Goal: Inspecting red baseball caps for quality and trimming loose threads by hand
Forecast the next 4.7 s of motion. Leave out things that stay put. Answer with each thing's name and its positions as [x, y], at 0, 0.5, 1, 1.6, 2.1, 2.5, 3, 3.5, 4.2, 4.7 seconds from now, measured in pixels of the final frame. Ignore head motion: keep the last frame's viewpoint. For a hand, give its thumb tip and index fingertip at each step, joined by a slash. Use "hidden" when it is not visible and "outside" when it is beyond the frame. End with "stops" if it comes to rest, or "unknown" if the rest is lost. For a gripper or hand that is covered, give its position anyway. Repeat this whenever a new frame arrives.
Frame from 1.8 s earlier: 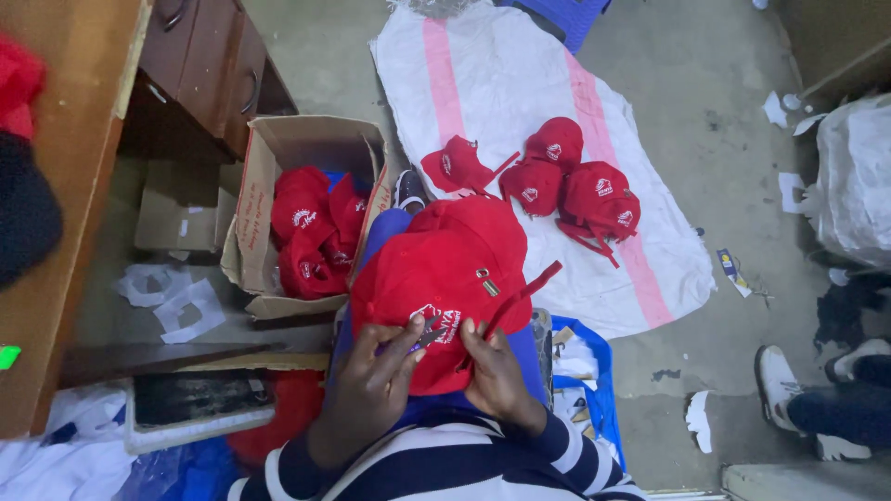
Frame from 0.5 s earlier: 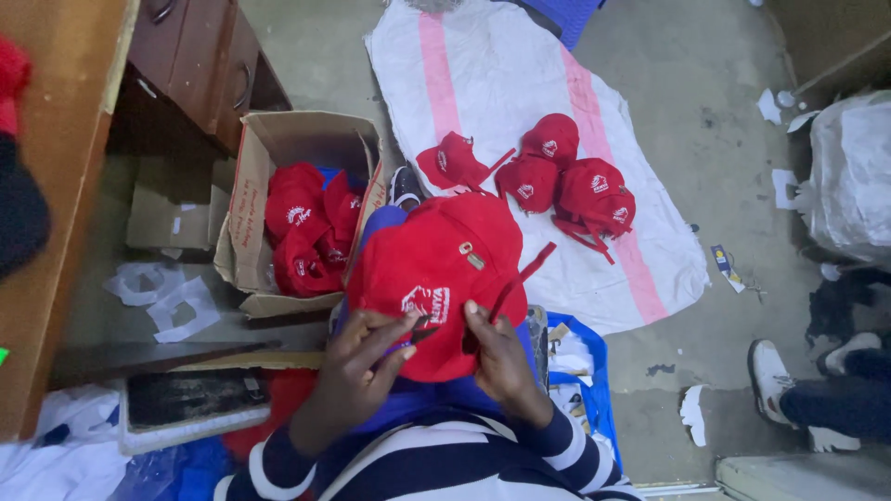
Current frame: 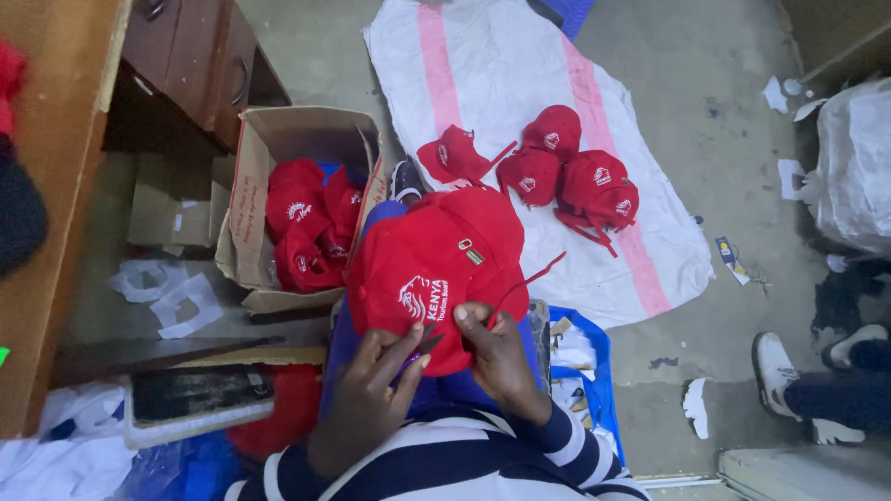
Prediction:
red baseball cap with white logo: [422, 292] [412, 286] [413, 290] [419, 297] [414, 297] [414, 297] [414, 297] [371, 292] [355, 309] [380, 244]
purple thread snips: [420, 349] [418, 344] [412, 342] [418, 347] [420, 330] [420, 330] [419, 329] [405, 338] [439, 384] hidden
left hand: [423, 358]/[420, 326] [425, 355]/[412, 325] [411, 354]/[405, 326] [420, 355]/[420, 322] [416, 348]/[420, 317] [412, 343]/[419, 318] [406, 345]/[419, 317] [433, 354]/[433, 300] [460, 418]/[456, 415] [407, 355]/[415, 355]
right hand: [454, 310]/[438, 310] [445, 312]/[448, 335] [446, 317]/[450, 333] [450, 329]/[443, 335] [443, 330]/[427, 327] [444, 334]/[430, 331] [443, 334]/[438, 342] [417, 339]/[421, 347] [438, 244]/[385, 265] [416, 262]/[403, 247]

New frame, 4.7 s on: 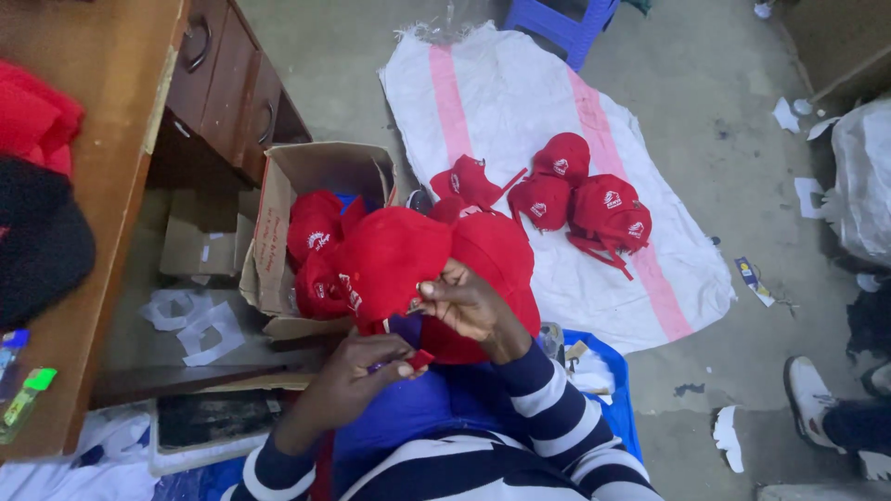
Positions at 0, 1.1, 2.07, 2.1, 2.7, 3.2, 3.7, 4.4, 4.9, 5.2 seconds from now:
red baseball cap with white logo: [393, 267] [371, 278] [381, 279] [377, 285] [374, 292] [375, 286] [372, 289] [367, 306] [366, 318] [354, 298]
purple thread snips: hidden [371, 347] [371, 340] [381, 346] [370, 322] [388, 351] [363, 325] [357, 316] [358, 354] [349, 359]
left hand: [417, 372]/[426, 373] [394, 333]/[387, 362] [375, 329]/[377, 310] [386, 334]/[386, 313] [412, 340]/[406, 335] [405, 349]/[409, 327] [413, 342]/[406, 334] [402, 308]/[392, 305] [387, 343]/[392, 333] [380, 356]/[371, 358]
right hand: [426, 285]/[414, 271] [410, 305]/[404, 276] [408, 317]/[418, 304] [407, 320]/[416, 307] [401, 336]/[406, 327] [409, 329]/[405, 318] [402, 332]/[403, 325] [396, 350]/[397, 325] [408, 330]/[380, 321] [397, 338]/[374, 309]

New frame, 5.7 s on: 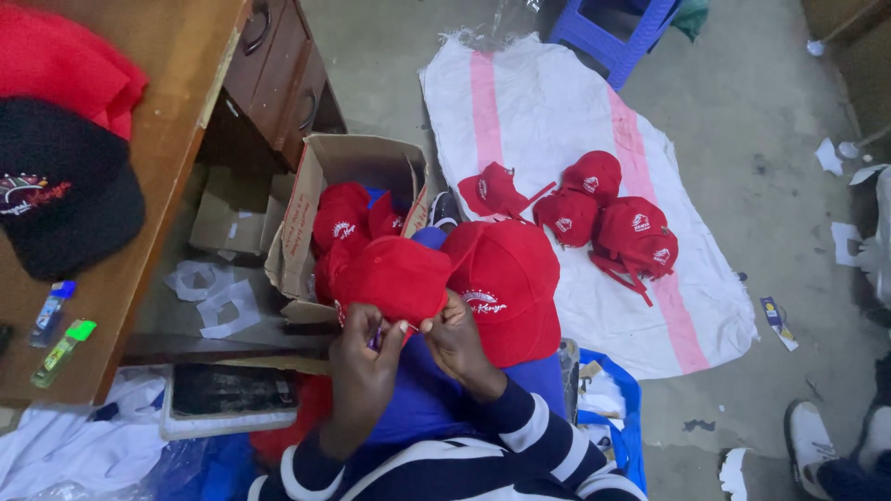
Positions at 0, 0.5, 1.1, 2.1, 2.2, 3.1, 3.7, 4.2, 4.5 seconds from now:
red baseball cap with white logo: [393, 281] [405, 282] [386, 283] [372, 401] [378, 373] [356, 268] [384, 182] [384, 182] hidden
red baseball cap with white logo: [504, 285] [504, 285] [504, 285] [504, 285] [504, 285] [504, 285] [503, 269] [447, 215] [378, 184]
red baseball cap with white logo: hidden hidden hidden hidden hidden hidden hidden [504, 283] [548, 284]
purple thread snips: [377, 337] [379, 319] hidden [356, 300] [349, 299] [281, 288] [344, 331] [405, 372] [447, 401]
left hand: [406, 326]/[386, 334] [405, 299]/[394, 307] [411, 303]/[400, 297] [364, 288]/[385, 275] [366, 302]/[388, 291] [311, 277]/[304, 291] [494, 366]/[501, 328] [403, 287]/[411, 273] [431, 345]/[459, 350]
right hand: [423, 325]/[417, 301] [418, 293]/[418, 284] [407, 325]/[416, 289] [427, 375]/[418, 351] [432, 358]/[423, 332] [431, 361]/[428, 299] [502, 343]/[495, 323] [505, 334]/[540, 280] [621, 296]/[555, 269]

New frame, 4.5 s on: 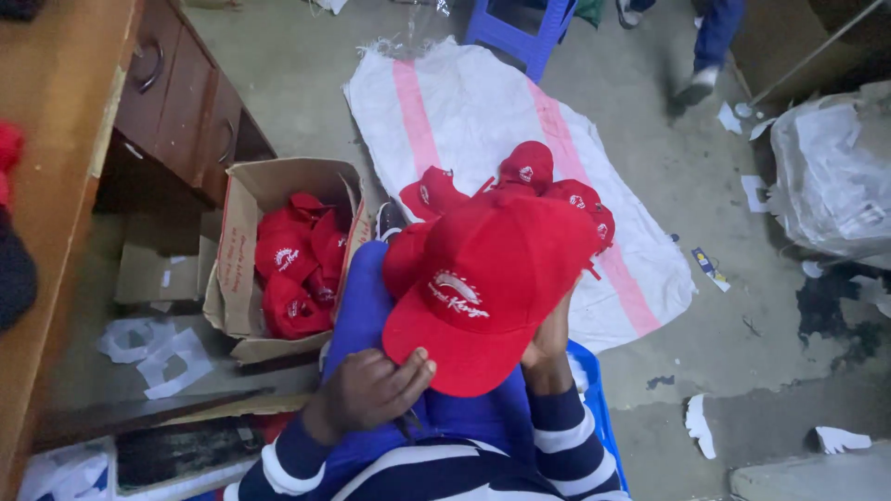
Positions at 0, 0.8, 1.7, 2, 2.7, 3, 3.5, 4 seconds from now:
red baseball cap with white logo: [487, 285] [436, 290] [415, 312] stops
purple thread snips: [408, 420] [487, 410] [428, 369] [409, 357] [398, 358] stops
left hand: [384, 367]/[412, 367] [486, 373]/[492, 353] [349, 356]/[329, 313] [410, 369]/[401, 332] [405, 376]/[392, 344] [403, 371]/[388, 340] [396, 373]/[383, 347] [395, 373]/[388, 346]
right hand: [555, 285]/[491, 270] [514, 286]/[480, 269] [445, 330]/[438, 323] [437, 334]/[440, 348] [435, 339]/[435, 355] [431, 342]/[441, 361] [439, 334]/[430, 337] [439, 333]/[438, 344]

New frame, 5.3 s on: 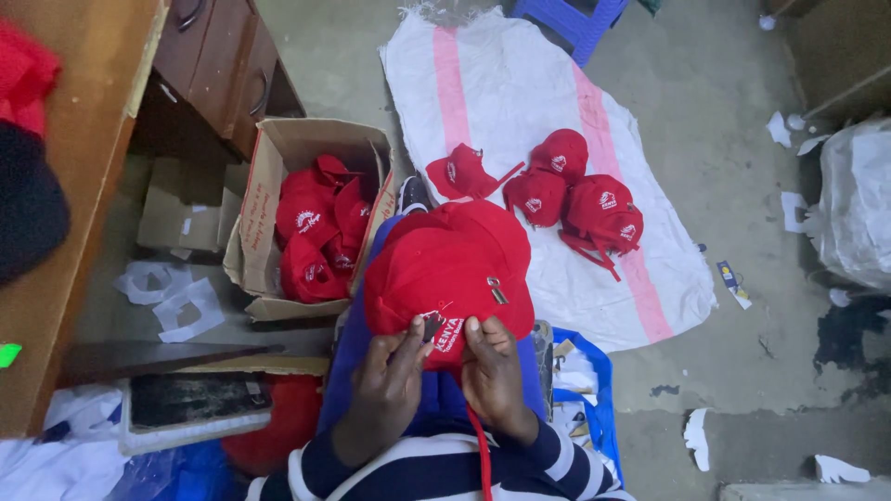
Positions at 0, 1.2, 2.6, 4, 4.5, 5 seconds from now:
purple thread snips: [427, 331] [406, 332] [424, 345] [431, 340] [418, 337] [427, 348]
left hand: [432, 349]/[421, 321] [406, 346]/[432, 319] [427, 352]/[417, 324] [430, 353]/[419, 324] [419, 352]/[411, 319] [429, 357]/[422, 329]
right hand: [470, 320]/[454, 316] [464, 321]/[487, 348] [453, 303]/[441, 296] [462, 311]/[449, 312] [463, 317]/[459, 304] [461, 322]/[460, 295]

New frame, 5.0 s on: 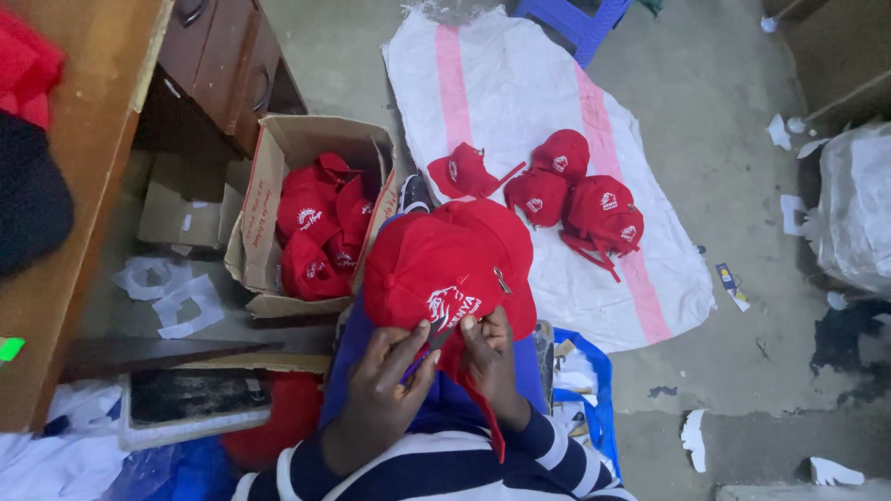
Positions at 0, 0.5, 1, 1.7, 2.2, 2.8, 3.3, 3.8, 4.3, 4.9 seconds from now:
red baseball cap with white logo: [437, 281] [428, 272] [425, 271] [430, 275] [434, 276] [436, 278] [435, 274] [442, 279] [420, 282] [359, 275]
purple thread snips: [432, 345] [429, 334] [428, 332] [436, 329] [424, 345] [428, 343] [426, 340] [424, 332] [450, 421] [395, 369]
left hand: [433, 354]/[427, 326] [431, 347]/[422, 321] [432, 346]/[422, 324] [438, 344]/[425, 321] [427, 353]/[422, 321] [430, 353]/[422, 324] [431, 354]/[422, 323] [428, 349]/[422, 323] [474, 447]/[494, 410] [430, 370]/[438, 355]
right hand: [466, 320]/[465, 293] [460, 328]/[459, 306] [456, 334]/[458, 310] [467, 327]/[467, 300] [470, 324]/[469, 297] [472, 327]/[470, 300] [469, 329]/[468, 302] [470, 324]/[466, 298] [429, 310]/[431, 292] [442, 252]/[414, 274]

